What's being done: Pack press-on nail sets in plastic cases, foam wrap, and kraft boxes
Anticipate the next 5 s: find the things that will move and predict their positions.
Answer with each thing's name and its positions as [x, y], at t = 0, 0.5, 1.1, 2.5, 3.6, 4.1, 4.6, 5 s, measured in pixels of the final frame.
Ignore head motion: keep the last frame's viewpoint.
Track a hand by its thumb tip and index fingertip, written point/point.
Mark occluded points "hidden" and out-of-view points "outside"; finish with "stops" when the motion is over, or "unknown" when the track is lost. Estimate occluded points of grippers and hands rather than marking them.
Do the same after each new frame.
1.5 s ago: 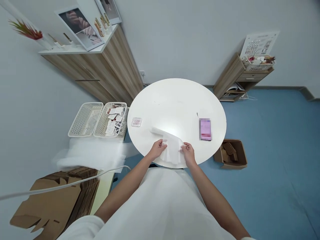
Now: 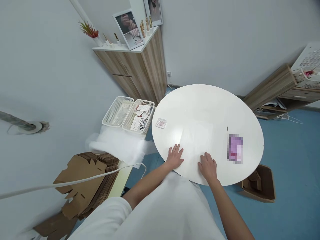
clear plastic press-on nail case: [161, 123] [161, 123] [169, 127] [192, 154] [192, 154] [192, 156] hidden hidden
left hand: [184, 159]/[184, 149] [158, 128]/[155, 122] [163, 132]/[165, 126] [182, 168]/[183, 163] [185, 150]/[183, 150] [188, 162]/[192, 156] [189, 165]/[192, 159] [192, 162]/[192, 156]
right hand: [200, 162]/[200, 156] [170, 135]/[171, 128] [172, 137]/[174, 128] [199, 174]/[198, 169] [202, 158]/[202, 160] [207, 158]/[206, 157] [194, 166]/[193, 161] [196, 160]/[196, 158]

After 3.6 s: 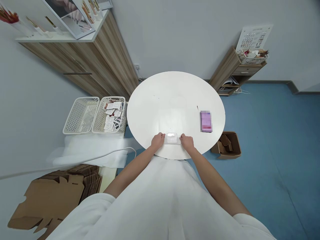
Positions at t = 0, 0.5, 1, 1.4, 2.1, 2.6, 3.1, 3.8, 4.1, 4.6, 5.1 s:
left hand: [164, 136]/[163, 136] [169, 145]/[172, 139] [171, 148]/[172, 142] [172, 143]/[172, 139] [168, 134]/[167, 131] [170, 143]/[172, 134] [170, 146]/[172, 140] [164, 133]/[163, 128] [171, 140]/[172, 132] [172, 144]/[173, 135] [164, 135]/[155, 134]
right hand: [181, 138]/[181, 140] [184, 137]/[183, 136] [175, 147]/[174, 142] [175, 141]/[175, 140] [178, 133]/[177, 130] [175, 143]/[174, 135] [175, 146]/[175, 140] [179, 133]/[181, 128] [182, 137]/[190, 131] [179, 132]/[178, 130] [175, 136]/[173, 132]

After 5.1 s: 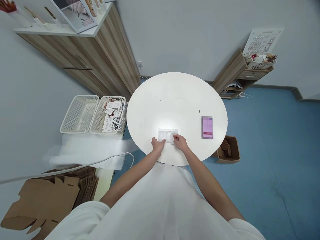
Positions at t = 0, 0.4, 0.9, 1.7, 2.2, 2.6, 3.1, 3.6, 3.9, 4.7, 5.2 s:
white foam wrap sheet: [168, 136] [170, 137] [172, 136] [173, 138] [173, 145] [172, 147] [173, 142] [173, 137] [173, 137] [173, 137] [174, 140]
left hand: [164, 139]/[154, 137] [168, 139]/[166, 137] [172, 149]/[175, 141] [172, 150]/[174, 143] [171, 157]/[175, 149] [167, 155]/[174, 148] [169, 144]/[171, 140] [169, 139]/[168, 135] [169, 139]/[168, 134] [168, 139]/[165, 135] [170, 141]/[167, 137]
right hand: [175, 141]/[173, 136] [176, 140]/[173, 137] [177, 139]/[176, 135] [178, 147]/[174, 141] [178, 156]/[173, 146] [176, 156]/[172, 146] [176, 146]/[175, 146] [177, 142]/[179, 138] [177, 144]/[179, 139] [176, 147]/[182, 140] [176, 141]/[178, 139]

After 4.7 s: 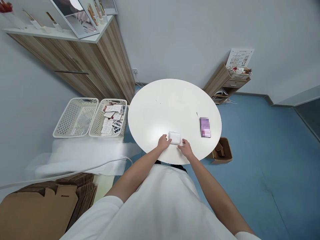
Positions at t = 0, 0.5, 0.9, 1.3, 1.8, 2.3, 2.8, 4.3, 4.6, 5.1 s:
white foam wrap sheet: [174, 138] [176, 140] [174, 139] [170, 138] [146, 126] [138, 117] stops
kraft cardboard mailer box: [40, 212] [40, 212] [40, 212] [40, 212] [40, 212] [40, 212] [40, 212] [40, 212] [31, 227] [10, 238]
left hand: [171, 140]/[166, 136] [172, 142]/[168, 138] [170, 142]/[168, 140] [167, 142]/[166, 139] [142, 130]/[139, 127] [137, 124]/[133, 117] [138, 127]/[132, 119] [76, 216]/[71, 216] [71, 216]/[72, 213] [42, 236]/[55, 225]
right hand: [179, 146]/[183, 140] [178, 142]/[180, 140] [178, 142]/[178, 140] [176, 141]/[175, 138] [150, 130]/[153, 125] [139, 123]/[144, 117] [142, 126]/[148, 120] [101, 181]/[97, 178] [76, 198]/[75, 192] [41, 209]/[53, 189]

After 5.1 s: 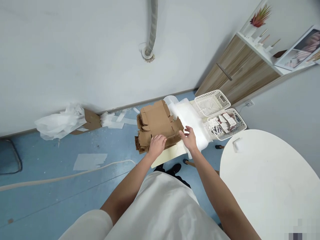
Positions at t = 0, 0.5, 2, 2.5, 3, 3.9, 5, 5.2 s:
kraft cardboard mailer box: [160, 124] [168, 123] [266, 212] [260, 200] [267, 203] [261, 196] [257, 194] [257, 194]
left hand: [166, 140]/[168, 140] [162, 142]/[156, 133] [246, 191]/[243, 190] [239, 181]/[236, 178] [236, 196]/[245, 189] [239, 189]/[234, 190] [234, 180]/[236, 171] [236, 179]/[237, 175]
right hand: [181, 132]/[185, 127] [192, 128]/[192, 127] outside [268, 238]/[267, 234] [277, 234]/[281, 229] [261, 215]/[269, 207] [247, 209]/[265, 206] [246, 208]/[265, 205]

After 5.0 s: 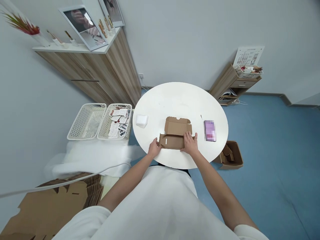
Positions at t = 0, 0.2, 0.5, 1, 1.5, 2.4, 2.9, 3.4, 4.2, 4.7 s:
left hand: [160, 146]/[157, 139] [161, 144]/[160, 140] [163, 143]/[162, 140] [164, 141]/[163, 139] [163, 143]/[163, 140] [171, 153]/[173, 133] [175, 152]/[174, 133] [180, 152]/[177, 133] [172, 145]/[166, 142] [172, 143]/[171, 142]
right hand: [181, 150]/[183, 135] [180, 150]/[182, 135] [178, 150]/[181, 135] [177, 151]/[180, 135] [177, 153]/[179, 135] [178, 152]/[180, 134] [193, 149]/[200, 137] [195, 145]/[192, 138] [191, 142]/[192, 140] [191, 140]/[192, 138]

